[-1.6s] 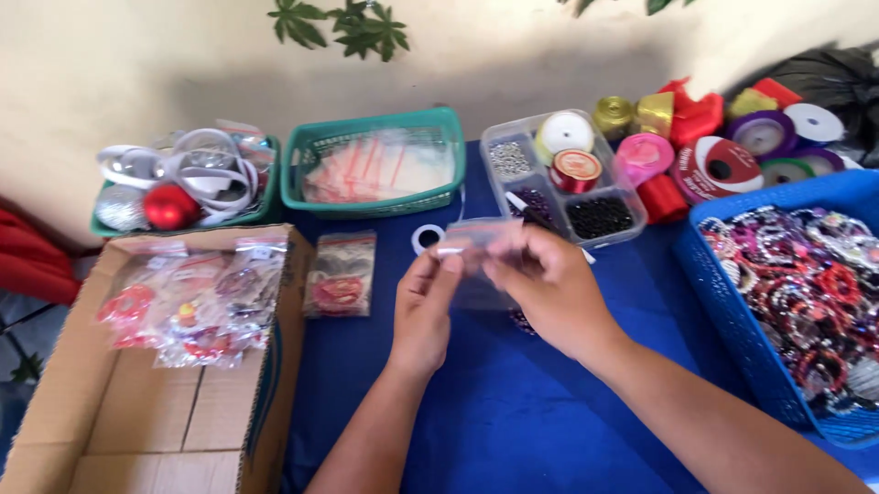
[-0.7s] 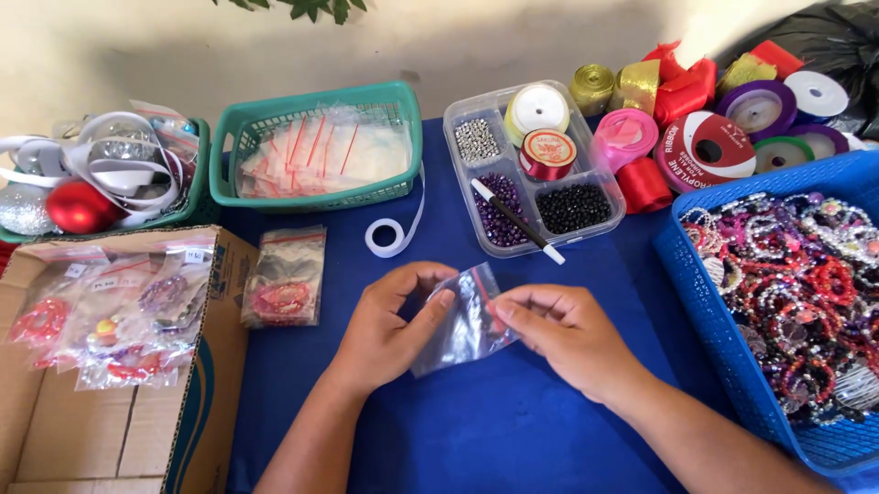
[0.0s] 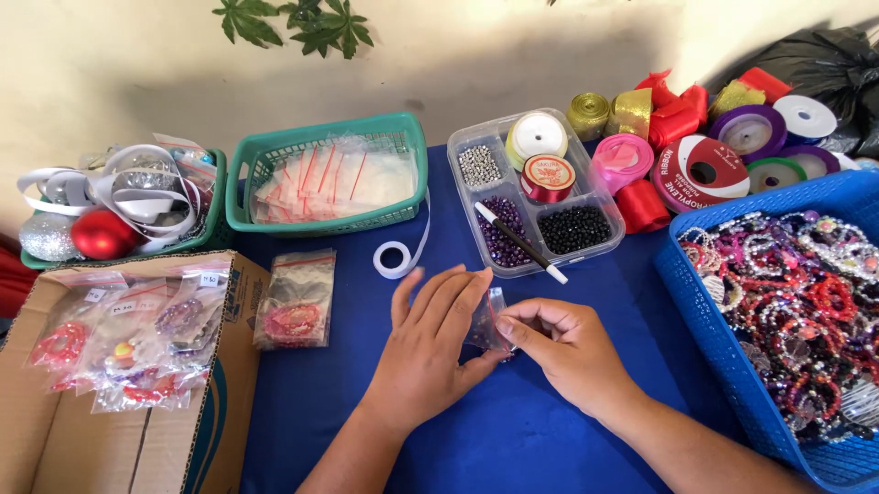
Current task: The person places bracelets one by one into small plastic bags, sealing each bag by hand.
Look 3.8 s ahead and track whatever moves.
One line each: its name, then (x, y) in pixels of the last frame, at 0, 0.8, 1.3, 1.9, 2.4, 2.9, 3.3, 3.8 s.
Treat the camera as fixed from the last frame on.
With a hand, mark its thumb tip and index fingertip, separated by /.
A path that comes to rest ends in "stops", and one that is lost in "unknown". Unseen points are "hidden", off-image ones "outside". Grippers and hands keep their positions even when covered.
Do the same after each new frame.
small clear zip bag: (488, 322) (489, 331) (486, 310) (498, 294) (507, 295) (494, 285) (474, 296) (475, 346)
left hand: (503, 356)/(484, 271) (509, 376)/(491, 277) (522, 362)/(477, 279) (503, 332)/(491, 304) (502, 332)/(498, 308) (484, 333)/(467, 338) (465, 310)/(467, 278) (465, 335)/(461, 321)
right hand: (506, 327)/(495, 323) (517, 321)/(497, 321) (519, 321)/(504, 312) (506, 336)/(497, 318) (504, 338)/(504, 322) (518, 309)/(514, 299) (512, 335)/(517, 331) (508, 338)/(485, 319)

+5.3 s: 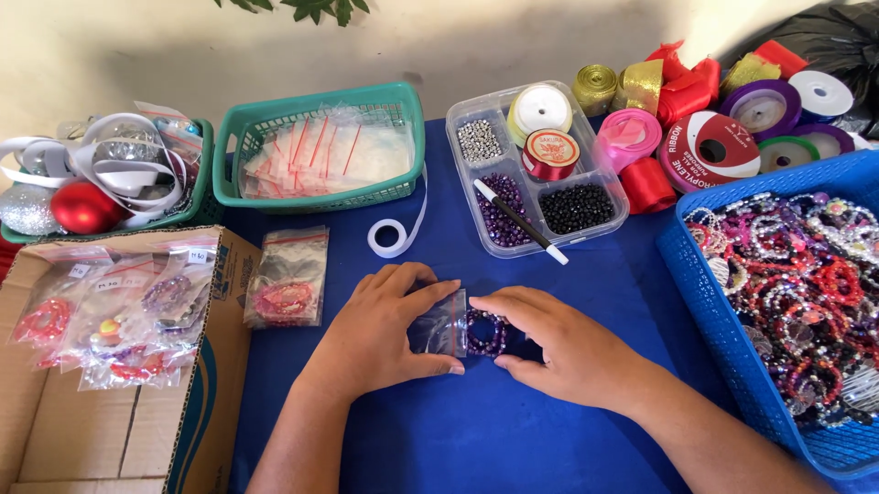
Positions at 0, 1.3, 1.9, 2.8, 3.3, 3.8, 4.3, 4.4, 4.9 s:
small clear zip bag: (439, 327) (453, 328) (458, 326) (467, 325) (473, 352) (472, 336) (483, 333) (478, 331) (477, 311)
dark purple beaded bracelet: (483, 331) (465, 327) (464, 327) (472, 314) (481, 329) stops
left hand: (456, 376)/(454, 287) (476, 383)/(471, 288) (483, 367)/(466, 280) (491, 340)/(465, 295) (476, 321)/(480, 305) (469, 309)/(470, 288) (468, 309)/(481, 301) (469, 307)/(482, 297) (461, 299)/(469, 293)
right hand: (499, 366)/(477, 299) (493, 329)/(500, 305) (494, 331)/(475, 299) (499, 315)/(486, 298) (501, 305)/(492, 293) (493, 321)/(488, 283) (498, 312)/(491, 300) (498, 314)/(489, 306) (493, 318)/(490, 318)

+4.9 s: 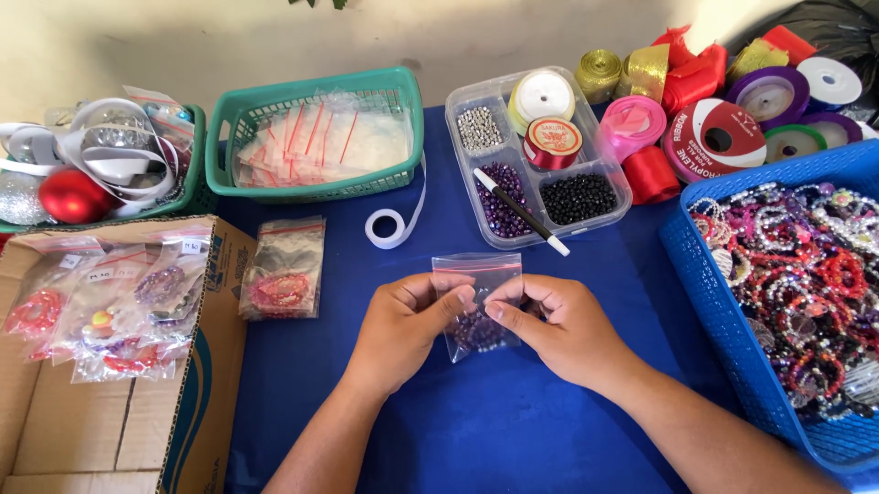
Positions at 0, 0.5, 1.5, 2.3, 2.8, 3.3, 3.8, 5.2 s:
small clear zip bag: (479, 305) (474, 318) (484, 331) (474, 333) (474, 331) (465, 324) (460, 325) (306, 259)
dark purple beaded bracelet: (479, 328) (480, 343) (484, 357) (480, 357) (477, 358) (471, 357) (472, 355) hidden
left hand: (463, 293)/(472, 286) (449, 291)/(435, 257) (465, 334)/(466, 286) (462, 334)/(462, 283) (457, 337)/(442, 281) (460, 312)/(422, 327) (459, 327)/(411, 306) (285, 265)/(281, 256)
right hand: (496, 311)/(492, 312) (496, 309)/(502, 268) (488, 333)/(477, 285) (476, 334)/(473, 288) (503, 320)/(504, 288) (482, 341)/(489, 290) (478, 341)/(486, 290) (473, 357)/(483, 301)

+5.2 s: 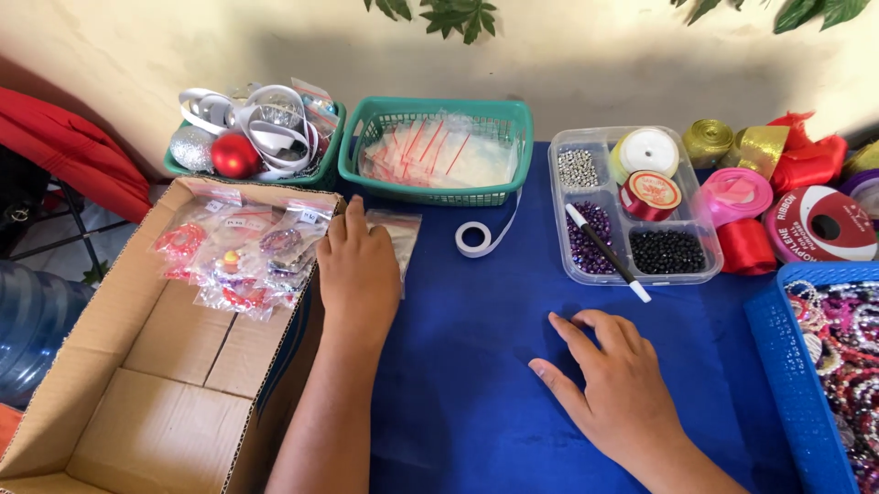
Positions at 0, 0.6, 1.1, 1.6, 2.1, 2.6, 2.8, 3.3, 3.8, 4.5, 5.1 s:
small clear zip bag: (400, 244) (404, 241) (388, 236) (392, 228) (392, 227) (384, 242) stops
left hand: (382, 245)/(380, 237) (432, 277)/(394, 239) (420, 262)/(399, 259) (390, 258)/(390, 229) (413, 270)/(387, 226) (473, 276)/(456, 261) (551, 357)/(535, 355) (557, 352)/(539, 355) (559, 354)/(539, 355) (511, 311)/(485, 309) (368, 258)/(388, 239)
right hand: (538, 368)/(557, 318) (536, 375)/(556, 323) (536, 375)/(556, 323) (538, 376)/(554, 319) (539, 374)/(555, 321) (540, 377)/(553, 320) (556, 369)/(560, 318) (564, 362)/(566, 316) (568, 371)/(571, 316) (566, 391)/(576, 329) (563, 400)/(575, 327)

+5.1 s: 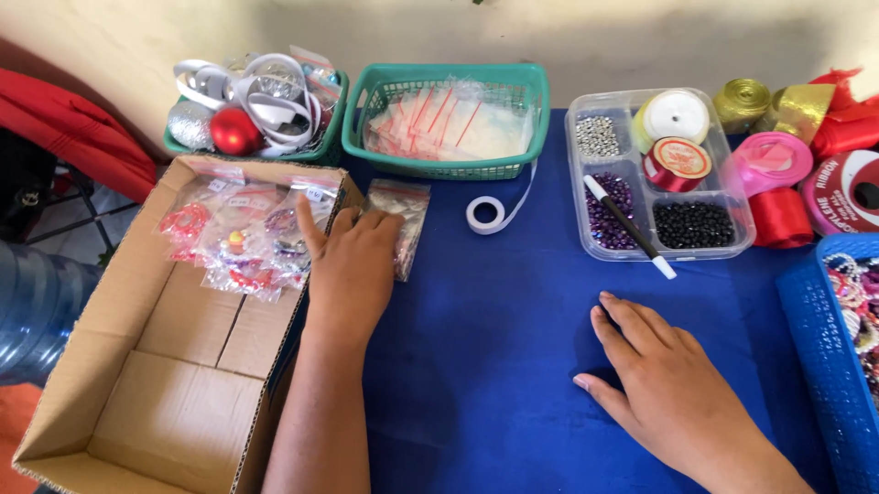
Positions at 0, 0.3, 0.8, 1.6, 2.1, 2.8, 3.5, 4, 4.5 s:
red beaded bracelet: hidden hidden hidden hidden hidden outside outside outside (703, 279)
left hand: (376, 240)/(396, 220) (386, 242)/(401, 211) (595, 356)/(602, 338) (800, 435)/(809, 421) outside outside (863, 376)/outside (852, 360)/(874, 274) (623, 312)/(627, 271)
right hand: (581, 382)/(594, 308) (582, 382)/(595, 309) (630, 365)/(623, 313) outside outside outside outside outside (759, 289)/(766, 259)

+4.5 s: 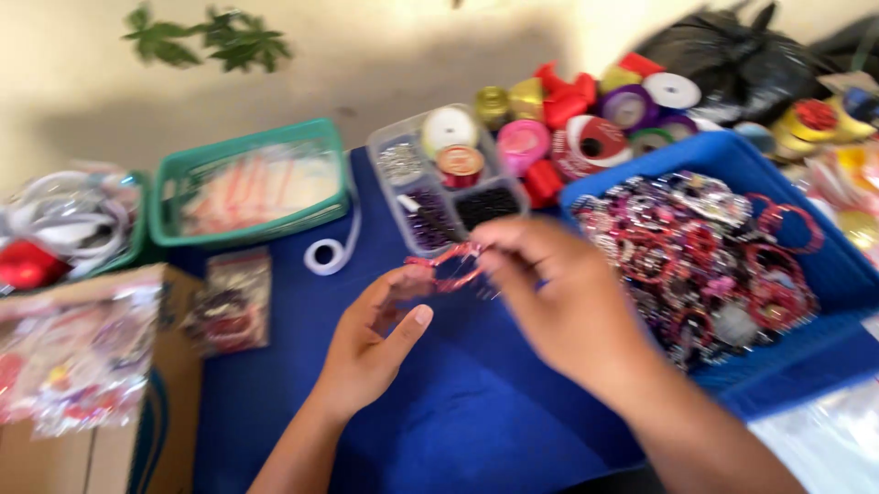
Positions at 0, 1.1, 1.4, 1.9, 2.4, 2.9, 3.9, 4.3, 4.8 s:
red beaded bracelet: (448, 268) (385, 295) (383, 303) (386, 297) (381, 291) (403, 328) (398, 322) (401, 329) (409, 331)
left hand: (428, 311)/(426, 275) (394, 323)/(394, 315) (380, 317)/(378, 314) (324, 288)/(339, 294) (378, 304)/(395, 283) (405, 324)/(416, 325) (379, 322)/(366, 289) (387, 318)/(385, 306) (400, 328)/(393, 316)
right hand: (484, 262)/(482, 238) (412, 343)/(405, 287) (410, 320)/(415, 307) (433, 293)/(427, 296) (398, 347)/(377, 331) (411, 321)/(402, 290) (410, 326)/(403, 282) (419, 323)/(415, 280) (413, 316)/(409, 281)

